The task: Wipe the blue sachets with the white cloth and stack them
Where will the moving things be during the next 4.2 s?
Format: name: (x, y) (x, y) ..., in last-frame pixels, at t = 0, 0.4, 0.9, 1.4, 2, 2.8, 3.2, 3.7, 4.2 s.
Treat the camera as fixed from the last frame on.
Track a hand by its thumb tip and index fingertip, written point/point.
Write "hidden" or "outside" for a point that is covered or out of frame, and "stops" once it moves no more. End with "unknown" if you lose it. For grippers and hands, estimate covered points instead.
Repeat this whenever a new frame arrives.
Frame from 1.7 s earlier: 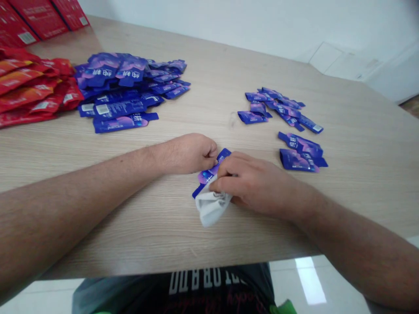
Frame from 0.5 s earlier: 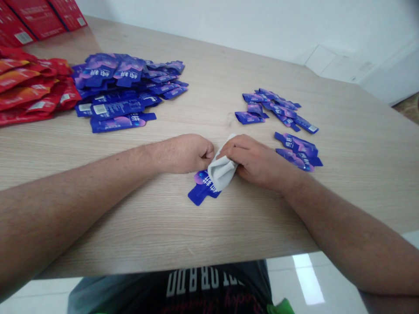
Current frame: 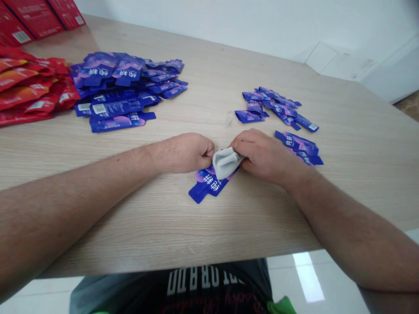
white cloth: (225, 162) (204, 201) (204, 187) (202, 186) (224, 160) (224, 182) (223, 179) (214, 178) (221, 168)
blue sachet: (211, 180) (211, 167) (220, 167) (219, 166) (212, 181) (208, 175) (211, 170) (209, 174) (207, 180)
right hand: (238, 162)/(228, 162) (219, 184)/(210, 183) (215, 181)/(206, 178) (215, 181)/(204, 177) (234, 159)/(222, 157) (241, 177)/(236, 175) (235, 178)/(229, 175) (225, 170)/(215, 169) (234, 162)/(223, 159)

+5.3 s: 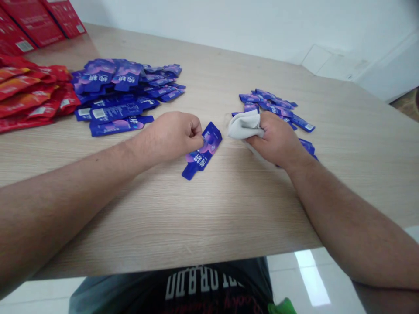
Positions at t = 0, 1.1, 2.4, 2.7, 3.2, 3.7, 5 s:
white cloth: (244, 126) (240, 131) (198, 207) (201, 205) (219, 163) (218, 164) (214, 180)
blue sachet: (203, 150) (204, 173) (213, 160) (212, 161) (210, 179) (209, 180) (209, 170)
left hand: (199, 140)/(196, 142) (200, 163)/(192, 166) (205, 163)/(204, 169) stops
right hand: (246, 135)/(243, 130) (241, 141)/(239, 133) (210, 187)/(202, 186) (212, 186)/(204, 187) (229, 162)/(216, 160) (232, 163)/(217, 161) (220, 173)/(207, 171)

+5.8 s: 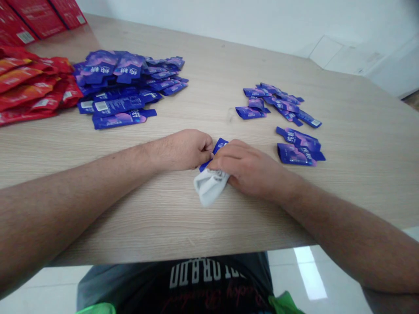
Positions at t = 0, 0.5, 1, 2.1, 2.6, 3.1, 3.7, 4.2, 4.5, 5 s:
white cloth: (210, 186) (211, 190) (219, 166) (221, 161) (222, 164) (223, 163) (232, 140) (290, 141) (337, 132) (303, 174)
blue sachet: (213, 154) (213, 156) (211, 172) (210, 176) (199, 141) (179, 99) (167, 105) stops
blue sachet: (299, 154) (299, 154) (299, 154) (299, 154) (299, 154) (299, 154) (299, 154) (302, 167) (300, 165) (276, 158)
left hand: (209, 158)/(207, 162) (208, 158)/(207, 162) (208, 157)/(206, 162) (207, 160)/(206, 164) (191, 130)/(186, 136) (180, 112)/(184, 111) (200, 140)/(201, 142) (201, 143)/(203, 145) (203, 144)/(205, 147) (207, 148)/(208, 150)
right hand: (223, 172)/(210, 172) (227, 171)/(212, 170) (229, 164)/(217, 160) (234, 160)/(222, 156) (240, 157)/(227, 153) (237, 158)/(225, 154) (243, 144)/(236, 137) (285, 139)/(276, 130) (332, 127)/(322, 121) (296, 167)/(290, 157)

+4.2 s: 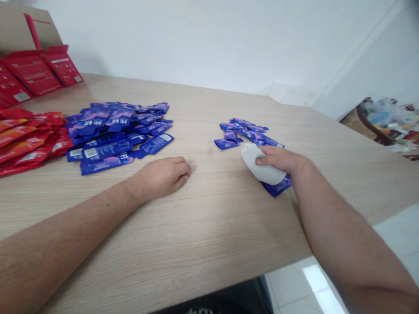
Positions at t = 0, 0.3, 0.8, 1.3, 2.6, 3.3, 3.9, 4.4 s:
white cloth: (261, 166) (291, 156) (277, 193) (218, 194) (210, 195) (193, 209) (201, 208) (190, 222)
blue sachet: (278, 186) (276, 184) (256, 180) (200, 199) (197, 210) (194, 213) (195, 210) (185, 210)
left hand: (187, 176)/(189, 178) (188, 178)/(190, 179) (192, 181)/(194, 182) (192, 184)/(201, 182) (192, 191)/(193, 196) stops
right hand: (257, 165)/(250, 157) (286, 154)/(280, 148) (270, 188)/(265, 179) (215, 201)/(202, 192) (216, 192)/(209, 192) (207, 205)/(197, 198) (211, 200)/(204, 203) (205, 206)/(201, 208)

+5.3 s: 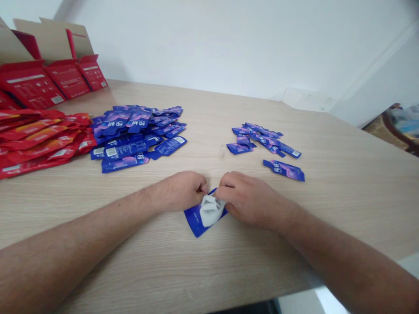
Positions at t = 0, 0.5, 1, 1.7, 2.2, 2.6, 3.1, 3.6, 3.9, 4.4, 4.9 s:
white cloth: (211, 210) (208, 222) (208, 219) (207, 225) (217, 207) (210, 216) (218, 205) (210, 221) (209, 219) (207, 219) (199, 223)
blue sachet: (202, 215) (197, 215) (197, 217) (197, 215) (203, 217) (197, 217) (203, 216) (198, 215) (197, 215) (196, 217) (195, 211)
right hand: (223, 204)/(219, 205) (224, 208)/(220, 212) (227, 207)/(218, 209) (228, 210)/(222, 213) (232, 203)/(225, 204) (232, 206)/(225, 207) (233, 203)/(226, 204) (232, 209)/(225, 209) (232, 207)/(225, 208) (223, 211)/(215, 212) (213, 214)/(206, 214)

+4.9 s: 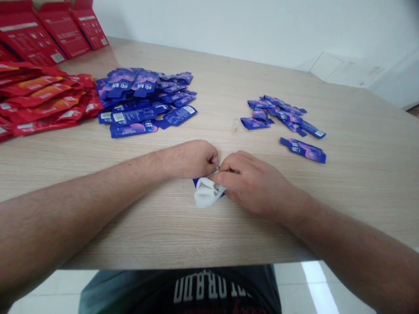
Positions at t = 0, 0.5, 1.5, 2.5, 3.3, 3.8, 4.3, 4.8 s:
white cloth: (208, 192) (213, 194) (249, 137) (258, 127) (252, 133) (247, 141) (230, 168) (210, 197)
blue sachet: (203, 181) (206, 181) (216, 161) (238, 165) (220, 170) (217, 174) (218, 180) (209, 174)
left hand: (212, 170)/(212, 173) (213, 169)/(213, 172) (212, 150)/(211, 152) (226, 166)/(221, 167) (219, 175)/(205, 157) (212, 165)/(205, 169) (212, 166)/(210, 171) (213, 166)/(209, 170)
right hand: (223, 186)/(215, 185) (229, 184)/(219, 184) (255, 143)/(253, 137) (258, 135)/(258, 127) (255, 139)/(254, 133) (252, 147)/(251, 141) (240, 169)/(227, 165) (232, 178)/(220, 179)

